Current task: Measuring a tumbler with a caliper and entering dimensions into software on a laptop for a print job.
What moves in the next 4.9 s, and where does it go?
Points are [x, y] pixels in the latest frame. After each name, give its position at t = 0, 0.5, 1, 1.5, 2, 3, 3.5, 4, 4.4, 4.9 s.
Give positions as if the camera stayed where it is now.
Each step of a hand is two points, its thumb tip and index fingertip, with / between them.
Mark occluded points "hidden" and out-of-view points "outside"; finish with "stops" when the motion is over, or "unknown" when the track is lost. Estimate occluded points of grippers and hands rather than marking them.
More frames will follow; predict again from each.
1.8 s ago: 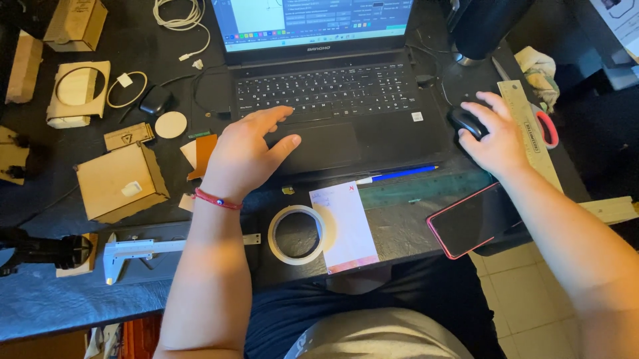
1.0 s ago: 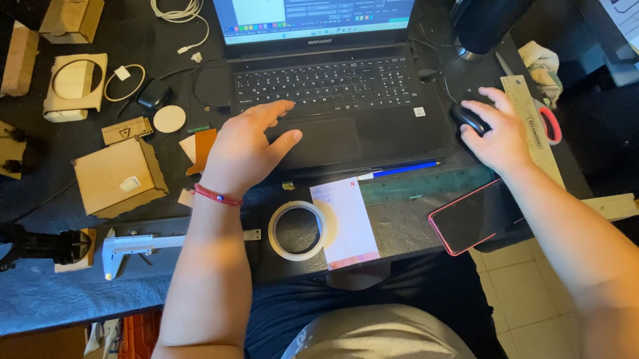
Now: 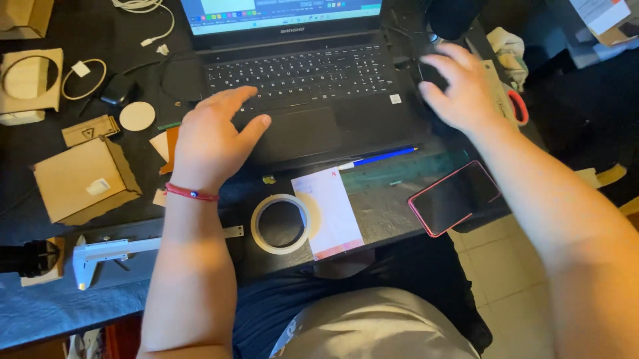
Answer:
left hand: [263, 117]/[254, 90] [262, 125]/[240, 93] [262, 125]/[241, 92] [260, 130]/[244, 99] stops
right hand: [425, 83]/[425, 56] [377, 80]/[363, 62] [393, 78]/[388, 46] [439, 120]/[441, 91] [437, 118]/[438, 88] [438, 113]/[435, 95] [434, 117]/[436, 88] [439, 118]/[438, 91] [438, 118]/[444, 95] [438, 116]/[434, 86]

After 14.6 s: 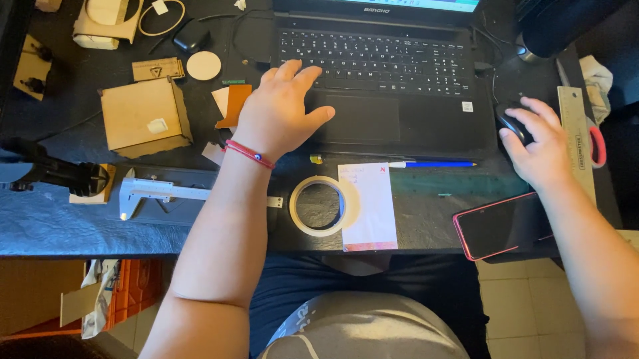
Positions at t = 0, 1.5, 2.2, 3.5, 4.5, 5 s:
left hand: [327, 109]/[318, 70] [334, 95]/[318, 53] [338, 91]/[315, 52] [333, 97]/[315, 53] [342, 106]/[335, 70] [343, 104]/[332, 65]
right hand: [506, 132]/[509, 111] [507, 134]/[514, 109] [407, 102]/[417, 73] [438, 109]/[443, 81] [443, 106]/[451, 77] [445, 108]/[452, 79]

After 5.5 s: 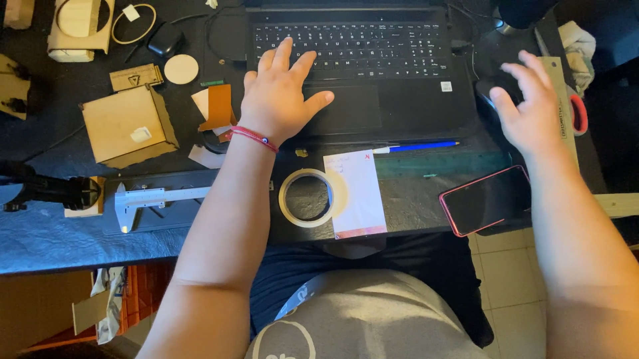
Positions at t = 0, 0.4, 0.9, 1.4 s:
left hand: [329, 92]/[311, 54] [332, 97]/[314, 79] [333, 94]/[312, 53] [326, 88]/[304, 46]
right hand: [497, 91]/[504, 66] [493, 96]/[509, 68] [493, 96]/[508, 70] [494, 103]/[508, 72]

